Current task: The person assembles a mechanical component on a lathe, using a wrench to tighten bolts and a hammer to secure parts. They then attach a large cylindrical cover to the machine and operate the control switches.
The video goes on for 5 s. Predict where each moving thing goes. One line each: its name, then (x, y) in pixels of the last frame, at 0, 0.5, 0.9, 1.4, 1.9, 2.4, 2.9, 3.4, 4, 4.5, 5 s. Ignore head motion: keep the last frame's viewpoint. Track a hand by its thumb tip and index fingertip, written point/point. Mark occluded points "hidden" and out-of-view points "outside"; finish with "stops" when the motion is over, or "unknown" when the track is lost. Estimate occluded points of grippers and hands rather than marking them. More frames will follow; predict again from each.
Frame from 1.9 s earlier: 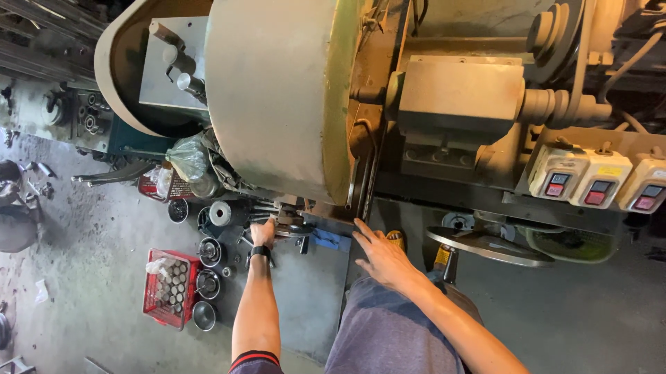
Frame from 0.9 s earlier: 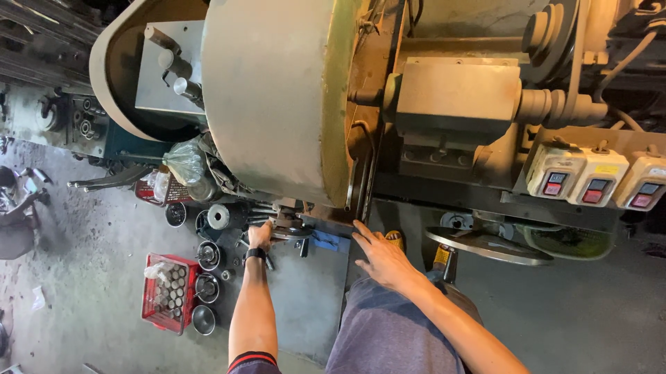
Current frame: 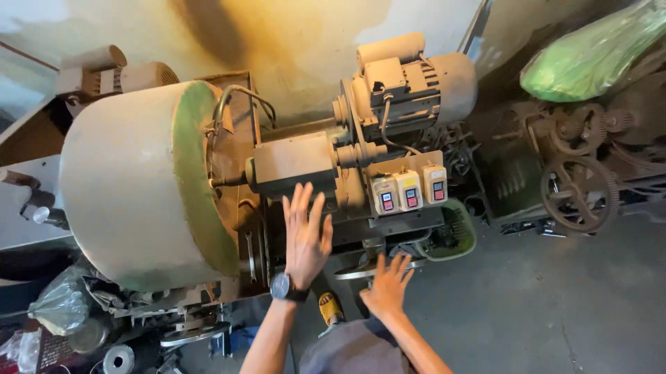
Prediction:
large metal handwheel with crank handle: (377, 268) (382, 270) (386, 273) (383, 270) (389, 272) (384, 273) (384, 271) (390, 274) (383, 271) (389, 271) (382, 274)
left hand: (328, 217)/(324, 196) (333, 208)/(321, 173) (333, 213)/(315, 178) (338, 210)/(321, 174) (340, 211)/(321, 176) (336, 213)/(318, 178) (340, 213)/(322, 175) (334, 212)/(317, 176) (332, 207)/(322, 175) (326, 200)/(321, 175) (331, 201)/(324, 177)
right hand: (364, 290)/(383, 252) (412, 282)/(419, 289) (336, 304)/(340, 312) (405, 296)/(408, 296) (358, 303)/(362, 305) (364, 306)/(368, 303) (406, 295)/(414, 293) (341, 304)/(345, 310) (421, 288)/(427, 291) (344, 300)/(348, 305) (408, 297)/(412, 302)

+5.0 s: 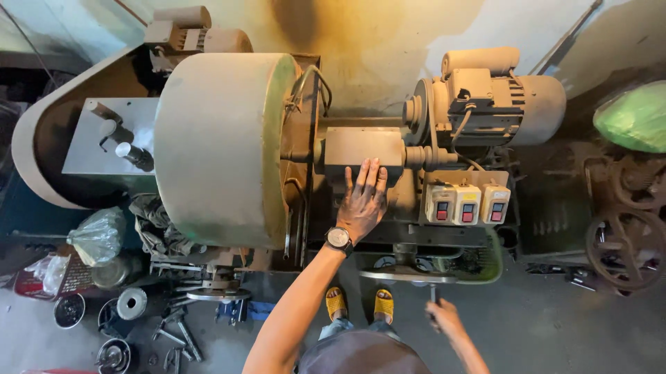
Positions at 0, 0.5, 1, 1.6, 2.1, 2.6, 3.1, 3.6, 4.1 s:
left hand: (381, 194)/(383, 168) (380, 195)/(382, 169) (384, 202)/(381, 167) (386, 206)/(383, 166) (384, 203)/(382, 165) (388, 203)/(384, 164) (386, 204)/(384, 165) (386, 206)/(383, 167) (391, 206)/(388, 166)
right hand: (428, 305)/(430, 310) (381, 299)/(382, 304) (377, 303)/(378, 299) (408, 301)/(415, 301) (361, 297)/(364, 304) (442, 293)/(448, 295) (361, 292)/(362, 297) (408, 303)/(416, 294) (408, 301)/(413, 305)

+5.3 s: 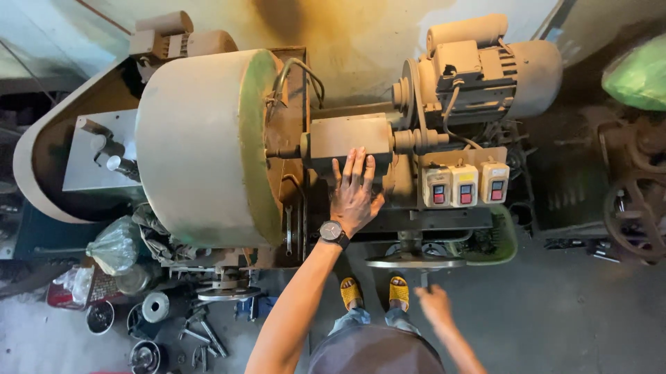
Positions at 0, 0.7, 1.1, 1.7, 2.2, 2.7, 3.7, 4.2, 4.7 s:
left hand: (379, 196)/(370, 156) (378, 196)/(366, 156) (380, 197)/(370, 155) (379, 196)/(369, 156) (382, 195)/(371, 156) (381, 194)/(367, 158) (437, 229)/(445, 196) (441, 223)/(442, 191) (385, 260)/(378, 231)
right hand: (421, 288)/(428, 290) (404, 292)/(406, 295) (442, 285)/(449, 290) (364, 284)/(365, 294) (444, 285)/(448, 292) (369, 286)/(372, 293) (472, 237)/(488, 214) (462, 225)/(469, 190) (423, 267)/(438, 239)

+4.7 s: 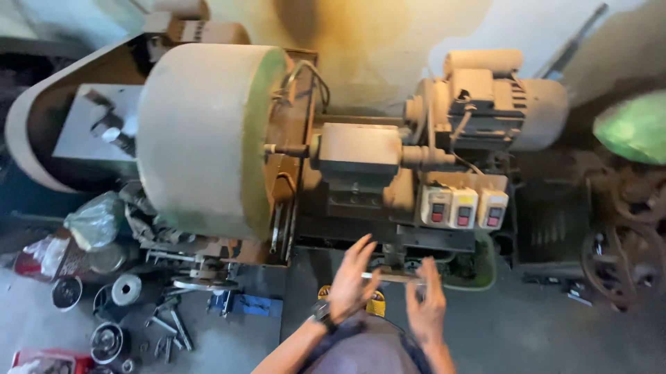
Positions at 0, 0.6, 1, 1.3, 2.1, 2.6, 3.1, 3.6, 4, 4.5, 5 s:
large metal handwheel with crank handle: (393, 277) (393, 277) (393, 277) (393, 277) (393, 277) (393, 277) (376, 289) (365, 275) (349, 273) (384, 287) (406, 272)
large gray-green cylindrical cover: (208, 138) (208, 138) (215, 148) (191, 108) (239, 48) (259, 23) stops
sliding spindle housing with motor: (359, 150) (359, 150) (359, 150) (359, 150) (359, 150) (359, 150) (312, 165) (355, 139) (330, 141) (404, 143) (404, 143)
left hand: (374, 273)/(371, 242) (245, 241)/(198, 228) (233, 236)/(191, 226) (191, 204)/(141, 167) unknown
right hand: (411, 284)/(429, 259) (363, 284)/(361, 265) (351, 303)/(344, 287) (330, 285)/(325, 271) (308, 259)/(311, 248) (424, 302)/(428, 297) (368, 298)/(375, 292) (398, 301)/(400, 304) (321, 288)/(322, 288) (421, 313)/(435, 319) (259, 268)/(250, 255)

